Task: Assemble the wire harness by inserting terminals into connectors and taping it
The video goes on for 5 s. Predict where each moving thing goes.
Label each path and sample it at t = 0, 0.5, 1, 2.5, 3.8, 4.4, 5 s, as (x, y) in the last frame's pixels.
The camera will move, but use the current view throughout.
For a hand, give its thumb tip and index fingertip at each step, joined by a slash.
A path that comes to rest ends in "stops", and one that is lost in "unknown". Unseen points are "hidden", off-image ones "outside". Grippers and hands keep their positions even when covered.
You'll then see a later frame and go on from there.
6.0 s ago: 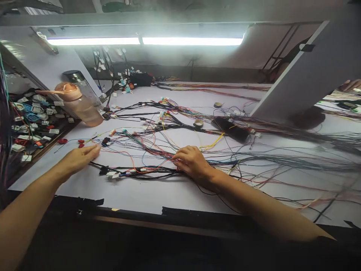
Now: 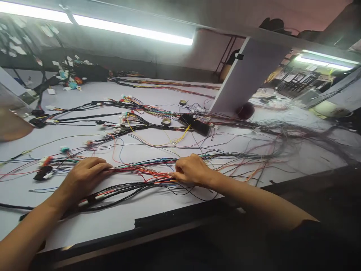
loose multicolored wire bundle with connectors: (152, 169) (156, 168) (153, 168) (154, 172) (161, 164) (153, 169) (151, 167)
right hand: (175, 174)/(181, 175) (189, 171)/(188, 171) (174, 167)/(179, 171) (207, 168)/(204, 160) (209, 154)/(208, 159) unknown

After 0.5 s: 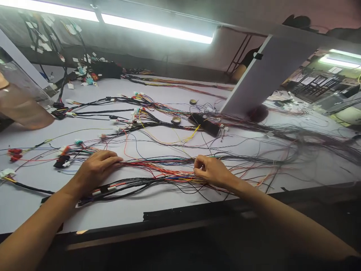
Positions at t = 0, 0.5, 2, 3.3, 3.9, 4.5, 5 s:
loose multicolored wire bundle with connectors: (164, 165) (161, 164) (161, 168) (169, 161) (161, 165) (159, 163) (156, 165)
right hand: (197, 170)/(195, 169) (181, 165)/(186, 169) (214, 168)/(211, 161) (219, 154)/(217, 160) unknown

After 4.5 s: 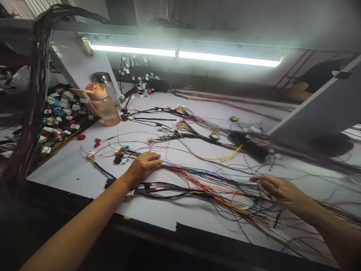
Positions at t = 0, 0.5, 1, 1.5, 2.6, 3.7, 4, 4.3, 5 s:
loose multicolored wire bundle with connectors: (197, 175) (195, 175) (176, 171) (172, 173) (181, 166) (182, 166) (179, 166) (180, 164) (177, 168)
left hand: (160, 165)/(164, 162) (159, 167)/(161, 162) (120, 162)/(122, 156) (117, 162)/(117, 157) (155, 171)/(154, 172) (150, 170)/(153, 168) (139, 165)/(141, 159) (144, 164)/(148, 160) (146, 166)/(151, 162)
right hand: (259, 177)/(252, 182) (230, 157)/(226, 156) (173, 177)/(176, 166) (173, 173)/(172, 172) (174, 163)/(174, 163) (174, 159)/(175, 160) (174, 160)/(175, 161) (174, 162)/(172, 159) (173, 170)/(175, 173)

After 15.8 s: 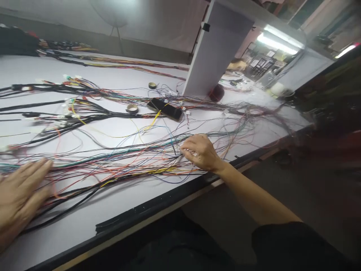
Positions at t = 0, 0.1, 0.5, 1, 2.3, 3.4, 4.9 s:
loose multicolored wire bundle with connectors: (124, 156) (123, 158) (126, 160) (104, 166) (115, 166) (89, 175) (80, 169)
black taped wire harness: (76, 198) (76, 198) (76, 198) (76, 198) (60, 226) (62, 228) (50, 232)
right hand: (181, 151)/(181, 151) (168, 158)/(171, 157) (166, 160)/(171, 161) (161, 166)/(157, 164) (82, 245)/(79, 243) (78, 245)/(66, 248) (34, 171)/(29, 168)

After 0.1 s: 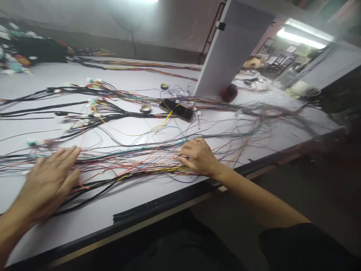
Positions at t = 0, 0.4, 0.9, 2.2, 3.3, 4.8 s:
loose multicolored wire bundle with connectors: (135, 154) (137, 157) (119, 161) (129, 162) (106, 168) (99, 163)
black taped wire harness: (93, 190) (93, 190) (93, 190) (80, 213) (82, 215) (73, 217)
left hand: (79, 169)/(80, 151) (81, 166)/(84, 152) outside outside outside/(3, 200) outside
right hand: (178, 157)/(181, 156) (176, 159)/(181, 160) (172, 164)/(169, 162) (100, 231)/(98, 230) (97, 231)/(87, 232) (62, 162)/(58, 159)

